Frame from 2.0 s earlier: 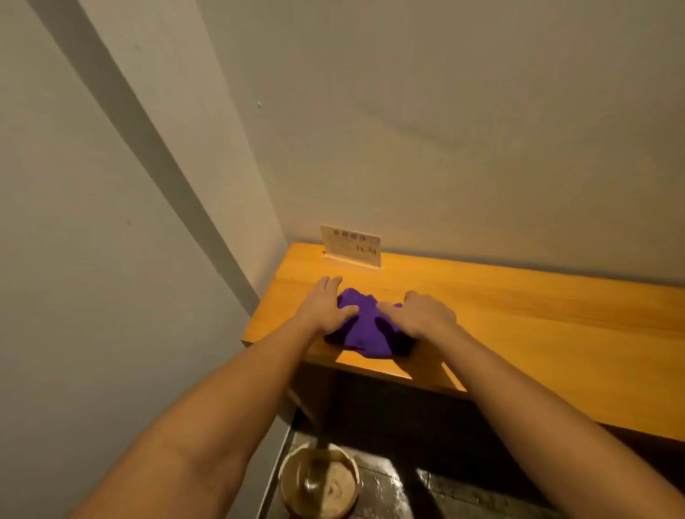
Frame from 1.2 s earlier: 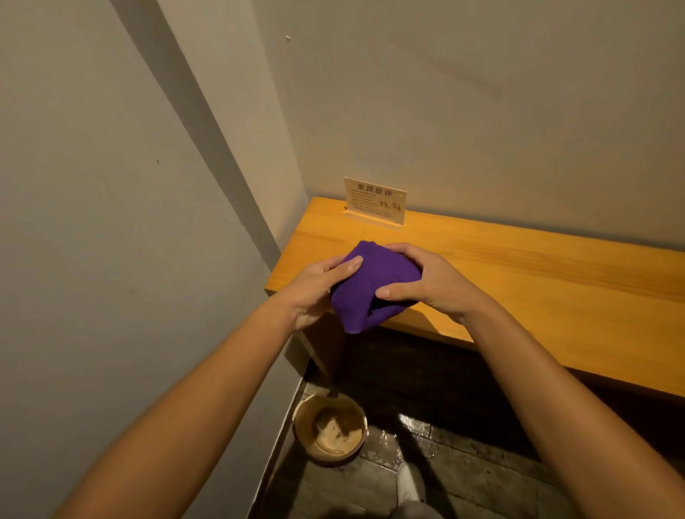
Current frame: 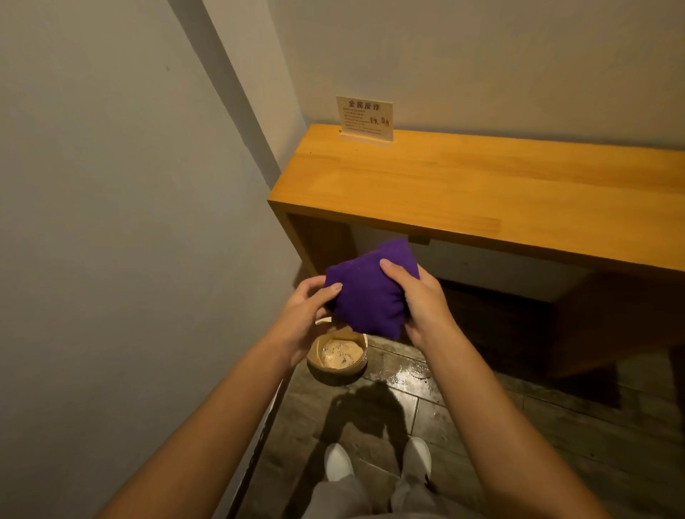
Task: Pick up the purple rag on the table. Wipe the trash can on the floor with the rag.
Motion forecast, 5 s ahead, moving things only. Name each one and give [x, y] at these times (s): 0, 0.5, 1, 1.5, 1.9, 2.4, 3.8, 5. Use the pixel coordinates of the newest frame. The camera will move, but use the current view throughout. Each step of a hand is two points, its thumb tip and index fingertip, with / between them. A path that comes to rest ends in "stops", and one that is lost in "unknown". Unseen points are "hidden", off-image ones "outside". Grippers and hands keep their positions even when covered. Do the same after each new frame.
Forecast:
purple rag: [371, 290] [367, 310] [370, 334] [386, 331] [381, 318] [357, 321] [388, 339] [386, 331]
beige plastic trash can: [338, 352] [338, 352] [338, 352] [338, 352] [333, 346] [361, 347] [364, 351] [366, 351]
left hand: [344, 287]/[335, 280] [344, 292]/[345, 284] [338, 324]/[326, 313] [352, 355]/[345, 345] [360, 358]/[360, 352] [346, 342]/[352, 337] [358, 340]/[363, 346] [364, 346]/[370, 342]
right hand: [379, 264]/[385, 258] [409, 279]/[393, 279] [369, 327]/[382, 321] [386, 326]/[390, 320] [378, 311]/[382, 309] [356, 326]/[357, 312] [388, 343]/[392, 334] [389, 331]/[392, 323]

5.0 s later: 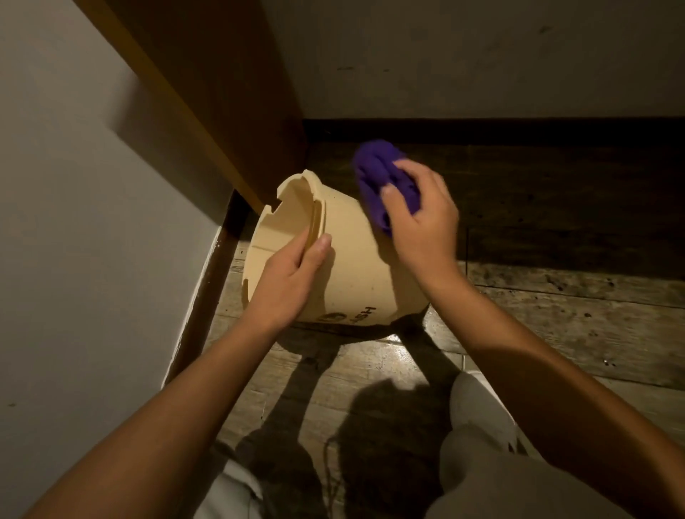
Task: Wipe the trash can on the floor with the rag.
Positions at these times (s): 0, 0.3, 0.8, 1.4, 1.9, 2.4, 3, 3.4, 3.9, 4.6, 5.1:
purple rag: [384, 183] [331, 173] [383, 211] [323, 218] [405, 222] [324, 231] [394, 216] [336, 253] [403, 231] [425, 264] [313, 228]
beige plastic trash can: [334, 257] [332, 268] [324, 255] [330, 264] [319, 259] [322, 276] [322, 272] [329, 292] [329, 292] [329, 279] [328, 275]
left hand: [322, 237]/[338, 226] [330, 253]/[344, 263] [311, 217]/[327, 213] [291, 211]/[316, 211] [274, 211]/[313, 224] [254, 225]/[294, 235] [297, 246]/[309, 246] [268, 240]/[303, 247] [280, 243]/[292, 249] [279, 237]/[304, 248] [282, 234]/[308, 237]
right hand: [390, 187]/[396, 164] [334, 178]/[333, 162] [384, 233]/[393, 210] [315, 242]/[326, 212] [400, 226]/[419, 209] [319, 258]/[327, 227] [397, 215]/[408, 195] [334, 272]/[339, 237] [407, 230]/[418, 214] [424, 255]/[443, 243] [308, 247]/[319, 217]

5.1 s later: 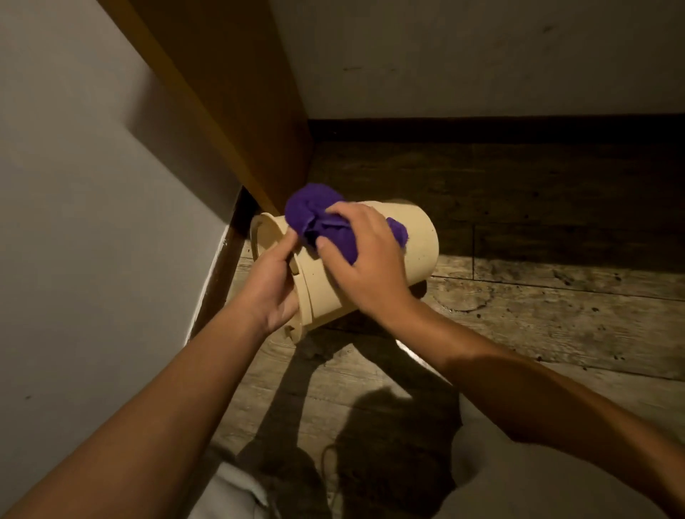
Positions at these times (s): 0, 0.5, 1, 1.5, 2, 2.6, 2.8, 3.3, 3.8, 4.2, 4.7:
purple rag: [326, 219] [435, 215] [336, 210] [433, 222] [317, 227] [441, 226] [413, 196] [316, 241] [426, 226] [441, 215] [331, 259]
beige plastic trash can: [342, 264] [345, 267] [358, 268] [343, 271] [348, 268] [346, 269] [344, 264] [351, 288] [351, 282] [348, 273] [356, 286]
left hand: [296, 226]/[320, 230] [285, 231]/[300, 232] [288, 216]/[327, 220] [273, 218]/[295, 230] [275, 214]/[303, 220] [266, 216]/[300, 225] [294, 224]/[309, 220] [265, 230]/[311, 238] [268, 227]/[306, 246] [306, 232]/[325, 238] [290, 238]/[319, 244]
right hand: [323, 237]/[332, 209] [433, 220]/[448, 207] [327, 233]/[344, 206] [433, 226]/[449, 208] [296, 261]/[303, 219] [450, 207]/[455, 194] [422, 182]/[429, 156] [315, 265]/[310, 228] [423, 240]/[432, 214] [442, 207]/[459, 189] [337, 281]/[339, 247]

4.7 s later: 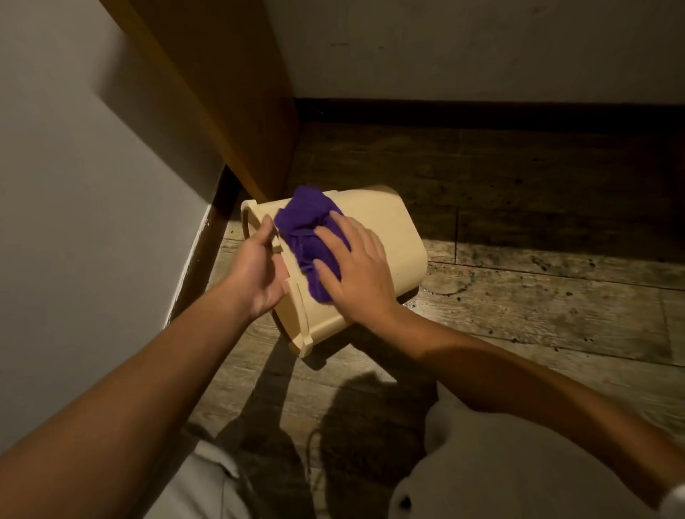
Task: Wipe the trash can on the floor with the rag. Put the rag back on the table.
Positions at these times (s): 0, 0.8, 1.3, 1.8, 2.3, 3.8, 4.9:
purple rag: [312, 238] [376, 210] [378, 233] [366, 206] [399, 207] hidden hidden
beige plastic trash can: [336, 264] [323, 267] [317, 264] [306, 256] [310, 249] [238, 265] [238, 265]
left hand: [271, 215]/[301, 223] [312, 226]/[324, 225] [268, 222]/[287, 231] [259, 205]/[295, 214] [244, 216]/[260, 224] unknown
right hand: [318, 260]/[321, 227] [377, 205]/[392, 191] [379, 244]/[388, 222] [372, 208]/[384, 176] [394, 225]/[404, 199] unknown

